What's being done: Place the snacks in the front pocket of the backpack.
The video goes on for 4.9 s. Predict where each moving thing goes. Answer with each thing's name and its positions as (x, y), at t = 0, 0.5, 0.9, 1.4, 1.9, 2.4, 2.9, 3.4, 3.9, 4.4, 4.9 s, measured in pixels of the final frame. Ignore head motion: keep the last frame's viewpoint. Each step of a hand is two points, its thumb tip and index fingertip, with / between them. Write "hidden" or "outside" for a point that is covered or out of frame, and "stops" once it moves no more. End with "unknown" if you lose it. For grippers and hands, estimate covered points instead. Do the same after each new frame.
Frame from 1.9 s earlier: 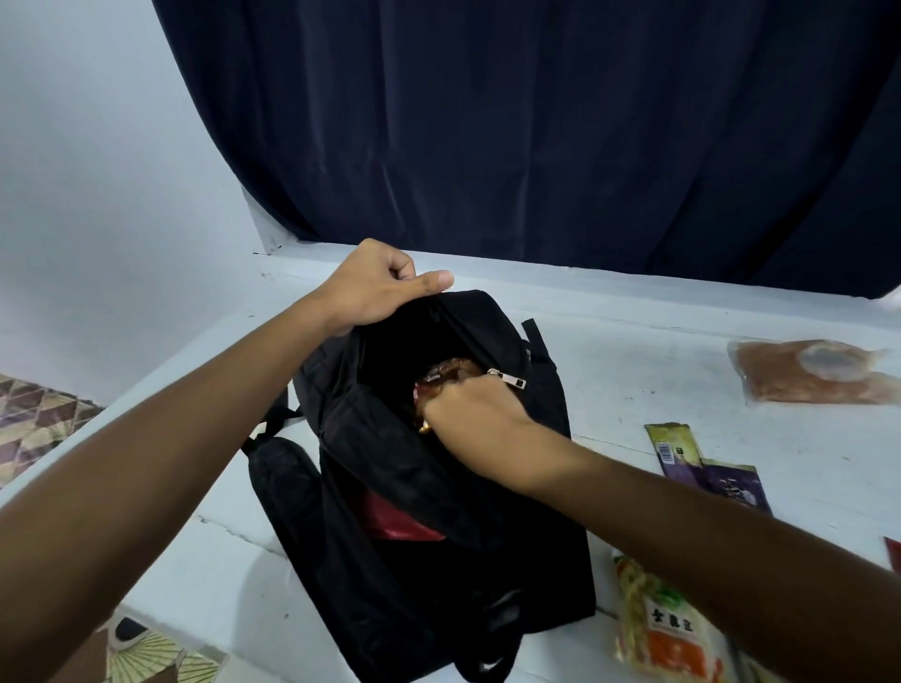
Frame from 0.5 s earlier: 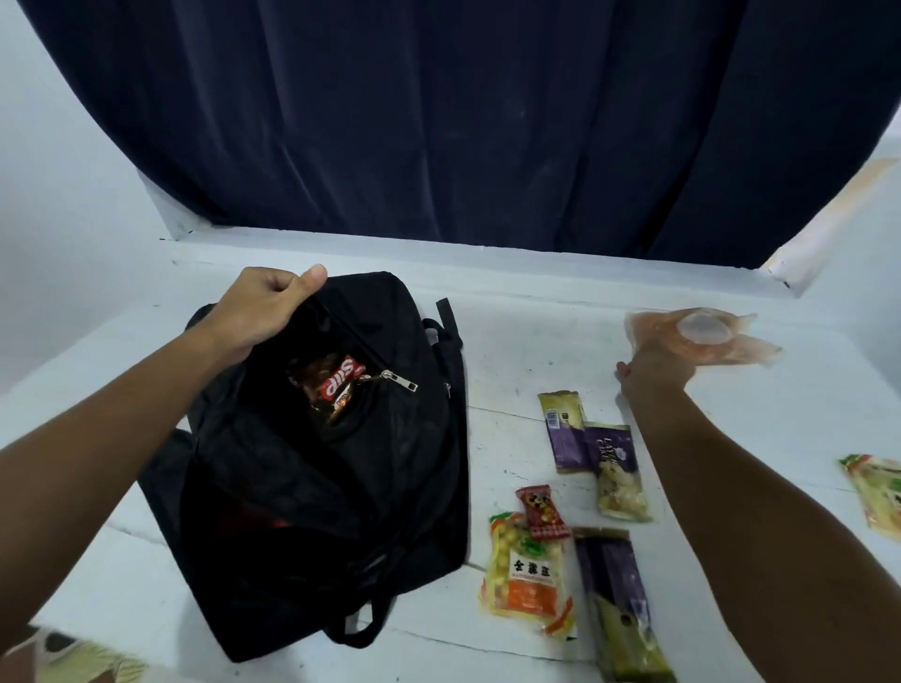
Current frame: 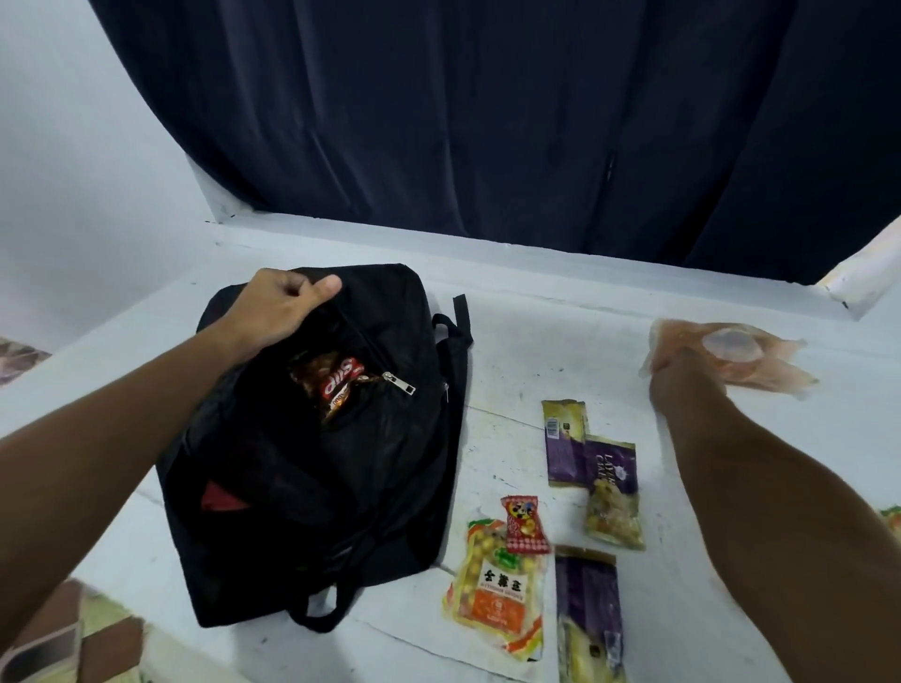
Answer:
black backpack: (317, 444) (317, 441) (315, 446) (280, 464) (272, 454) (264, 453) (259, 441) (262, 432) (271, 437) (287, 445) (290, 445)
clear bag of orange snack: hidden (636, 338) (431, 305) (288, 461) (195, 382) (156, 388) (229, 333) (241, 333) (251, 333) (209, 381) (209, 381)
purple and yellow cake packet: (566, 442) (566, 442) (566, 442) (566, 442) (566, 442) (566, 442) (566, 442) (566, 442) (566, 442) (566, 442) (522, 409)
left hand: (338, 277)/(299, 311) (345, 286)/(301, 313) (333, 294)/(289, 323) (307, 258)/(259, 301) (299, 244)/(234, 259) (299, 232)/(241, 257) (302, 260)/(239, 242) (306, 251)/(246, 238) (309, 274)/(253, 255) (309, 292)/(250, 288) (308, 296)/(251, 296)

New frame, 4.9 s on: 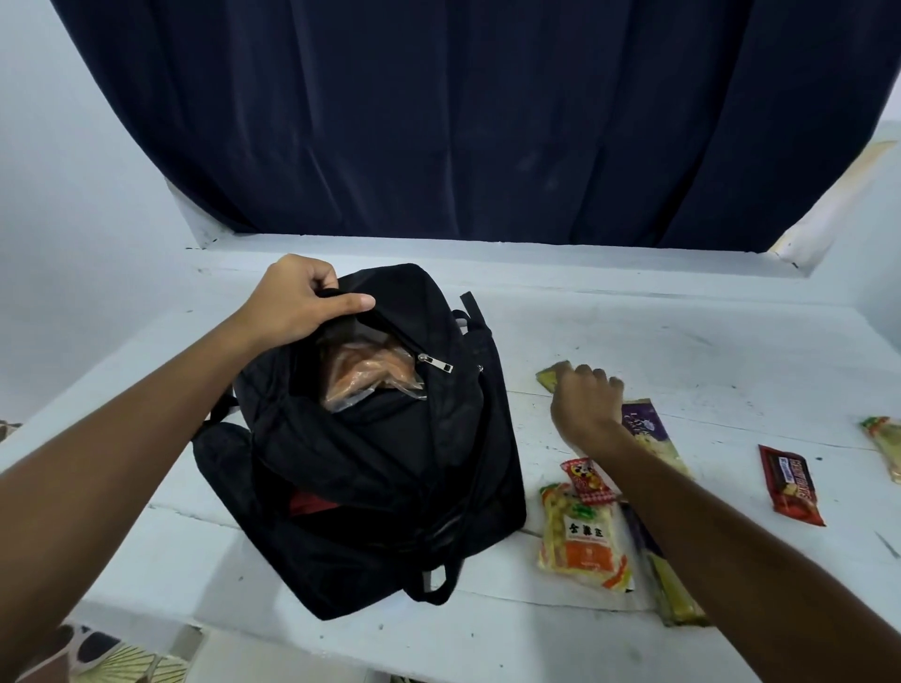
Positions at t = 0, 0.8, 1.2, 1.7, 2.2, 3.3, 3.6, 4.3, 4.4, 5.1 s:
purple and yellow cake packet: (560, 383) (414, 356) (328, 340) (340, 340) (351, 340) hidden hidden hidden hidden hidden
purple and yellow layer cake packet: (653, 437) (653, 437) (653, 437) (653, 437) (654, 457) (422, 362) (351, 333) (342, 341) (340, 341) (333, 335)
left hand: (371, 298)/(320, 303) (374, 281)/(319, 278) (369, 283)/(315, 277) (369, 285)/(316, 280) (380, 287)/(330, 293) (373, 275)/(321, 274) (375, 269)/(322, 268) (366, 264)/(312, 263) (368, 268)/(317, 266) (369, 269)/(321, 273)
right hand: (569, 391)/(564, 369) (333, 374)/(339, 359) (338, 387)/(342, 376) (352, 380)/(327, 356) (628, 424)/(635, 401) (360, 374)/(365, 376) (357, 380)/(369, 372) (370, 368)/(377, 332) (368, 372)/(366, 323) (374, 362)/(337, 337)

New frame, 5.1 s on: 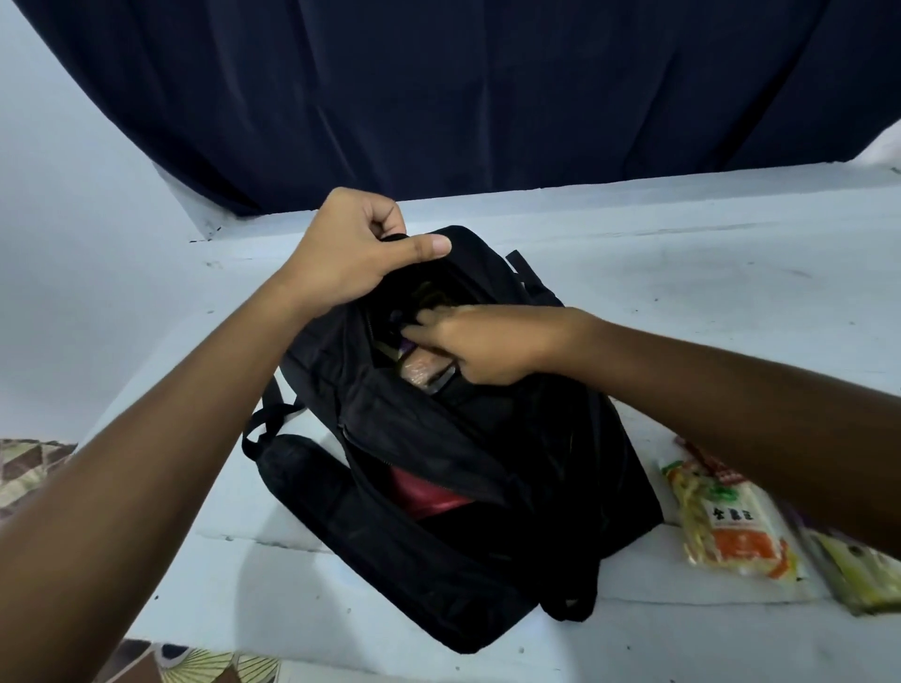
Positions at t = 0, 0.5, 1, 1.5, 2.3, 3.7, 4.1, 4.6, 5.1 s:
black backpack: (465, 437) (467, 441) (459, 425) (479, 374) (577, 350) (570, 348) (582, 348) stops
purple and yellow layer cake packet: (408, 327) (627, 312) stops
small red candy packet: (711, 462) (711, 462) (711, 462) (711, 462) (711, 462) (722, 459) (761, 367) (555, 298) hidden
left hand: (445, 240)/(386, 253) (446, 285)/(396, 314) (349, 386)/(315, 392) (393, 328)/(377, 313) (560, 339)/(548, 334) (544, 283)/(548, 275) (551, 265)/(554, 272) (556, 153)/(567, 199) (534, 106)/(566, 182)
right hand: (456, 351)/(404, 326) (536, 288)/(533, 289) (544, 343)/(556, 365) (589, 309)/(574, 293) (735, 432)/(754, 434) (710, 468)/(707, 421) (789, 383)/(765, 360) (583, 313)/(565, 286) (525, 290)/(525, 278)

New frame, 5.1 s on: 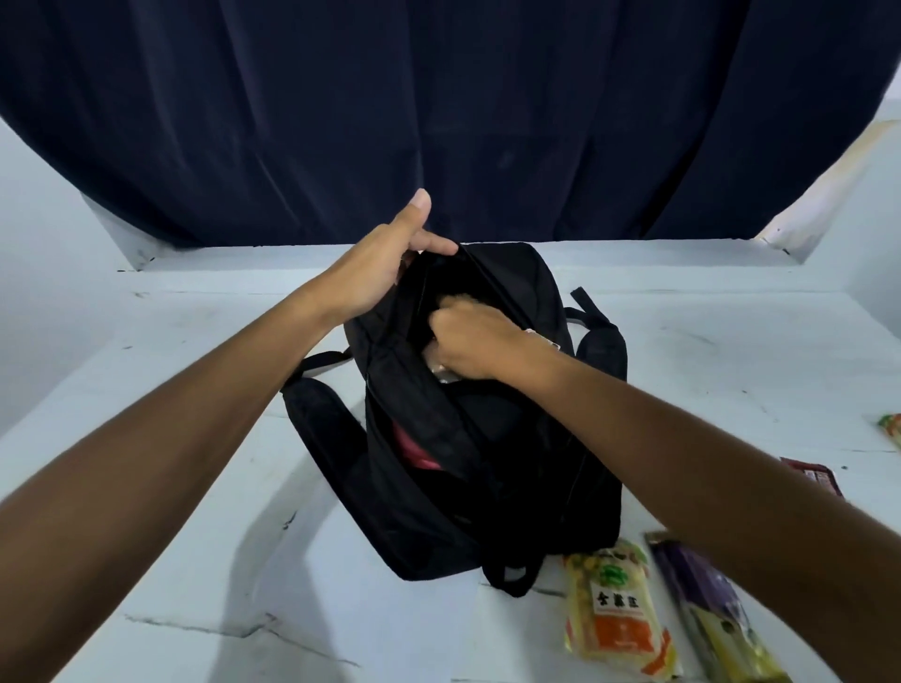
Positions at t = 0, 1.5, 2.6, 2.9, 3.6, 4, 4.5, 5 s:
black backpack: (472, 415) (479, 419) (485, 423) (489, 426) (477, 421) (468, 416) (478, 418) (492, 422)
long purple and yellow cake packet: (715, 615) (715, 615) (720, 614) (719, 606) (445, 341) (450, 338) (456, 335) (462, 332)
yellow and orange snack packet: (615, 608) (439, 339) hidden hidden hidden hidden hidden hidden
left hand: (424, 190)/(467, 255) (425, 184)/(461, 258) (465, 275)/(463, 306) (461, 278)/(471, 295) (451, 238)/(467, 288) (446, 222)/(464, 278) (449, 238)/(466, 287) (449, 256)/(468, 304)
right hand: (435, 351)/(440, 337) (468, 371)/(446, 324) (679, 598)/(700, 533) (711, 620)/(701, 574) (496, 390)/(475, 372) (465, 383)/(457, 365) (460, 376)/(461, 365) (655, 381)/(644, 374)

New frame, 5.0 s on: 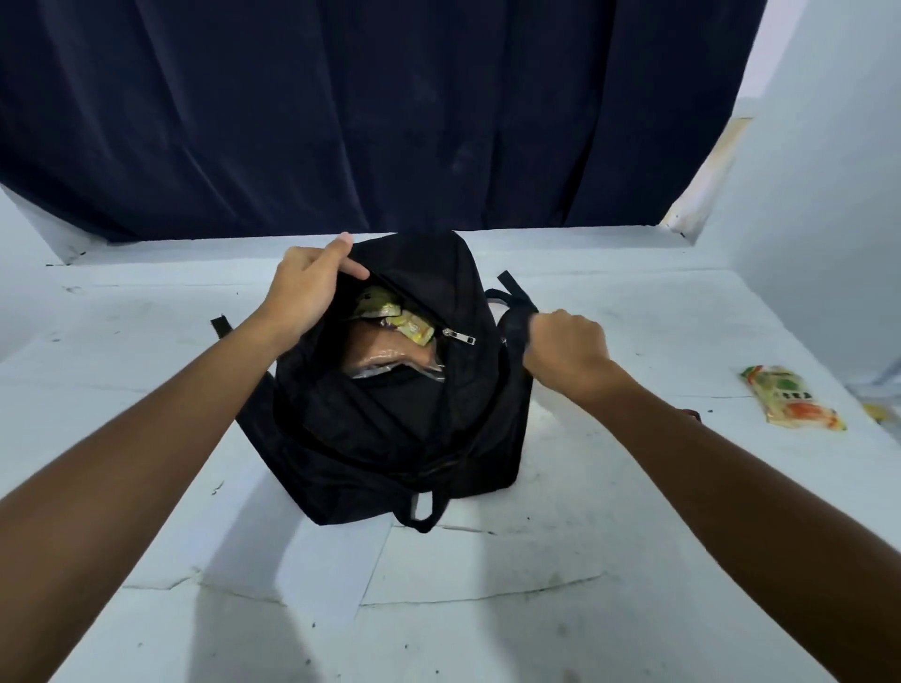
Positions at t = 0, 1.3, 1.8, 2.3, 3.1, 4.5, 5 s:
black backpack: (397, 380) (391, 379) (385, 379) (369, 371) (390, 379) stops
dark red snack packet: (691, 415) (584, 423) (373, 332) (336, 318) (335, 341) stops
yellow and orange snack packet: (791, 397) (791, 397) (791, 397) (791, 397) (791, 397) (581, 376) (374, 304)
left hand: (348, 231)/(372, 276) (349, 235)/(371, 277) (336, 213)/(371, 264) (315, 171)/(362, 233) (343, 203)/(378, 257) (379, 245)/(399, 277) (346, 195)/(386, 248)
right hand: (542, 341)/(537, 336) (579, 429)/(580, 424) (415, 318)/(411, 317) (366, 309)/(359, 311) (505, 280)/(490, 278) (566, 402)/(548, 372) (410, 321)/(379, 298)

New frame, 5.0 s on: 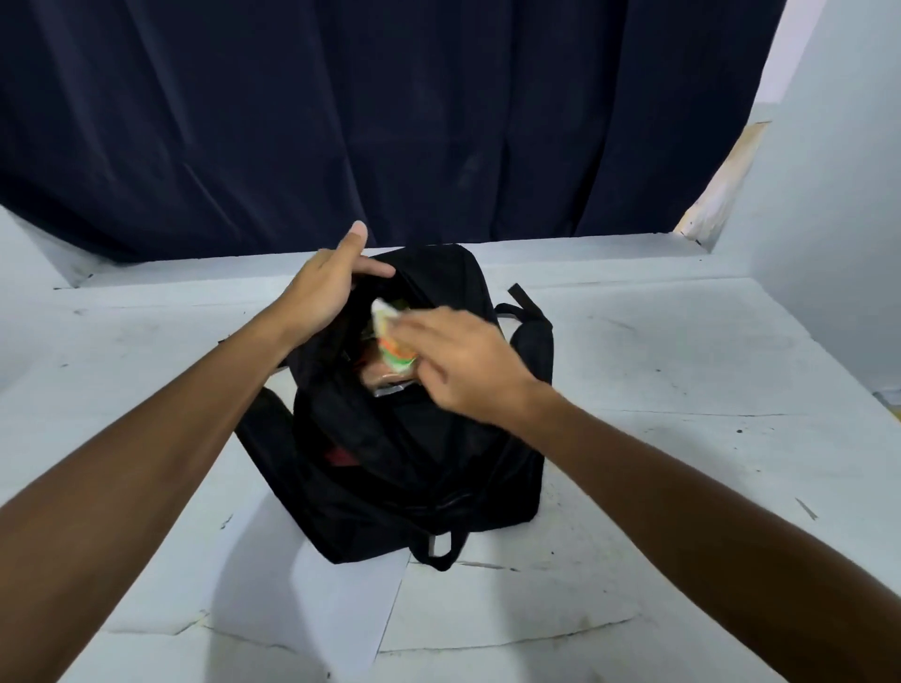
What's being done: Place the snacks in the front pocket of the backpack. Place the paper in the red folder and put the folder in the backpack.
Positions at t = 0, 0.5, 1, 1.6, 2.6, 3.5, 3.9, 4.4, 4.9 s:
black backpack: (415, 408) (393, 400) (398, 404) (403, 407) (409, 402) (411, 402) (408, 401) (399, 401) (393, 390)
yellow and orange snack packet: (393, 337) (383, 345) (373, 354) (373, 354) (373, 354) hidden hidden hidden hidden
red folder: (339, 456) (339, 456) (339, 456) (339, 456) (339, 456) (339, 456) (339, 456) (409, 432) (405, 417)
left hand: (360, 220)/(402, 272) (336, 212)/(384, 266) (379, 302)/(385, 316) (305, 338)/(286, 341) (314, 368)/(281, 349) (412, 412)/(357, 305) (397, 352)/(368, 311) (388, 338)/(366, 307) (381, 298)/(370, 273)
right hand: (429, 349)/(396, 326) (369, 316)/(367, 317) (415, 334)/(387, 338) (498, 314)/(499, 331) (502, 354)/(528, 359) (472, 304)/(461, 302) (460, 338)/(453, 336) (432, 445)/(431, 437) (391, 396)/(406, 403)

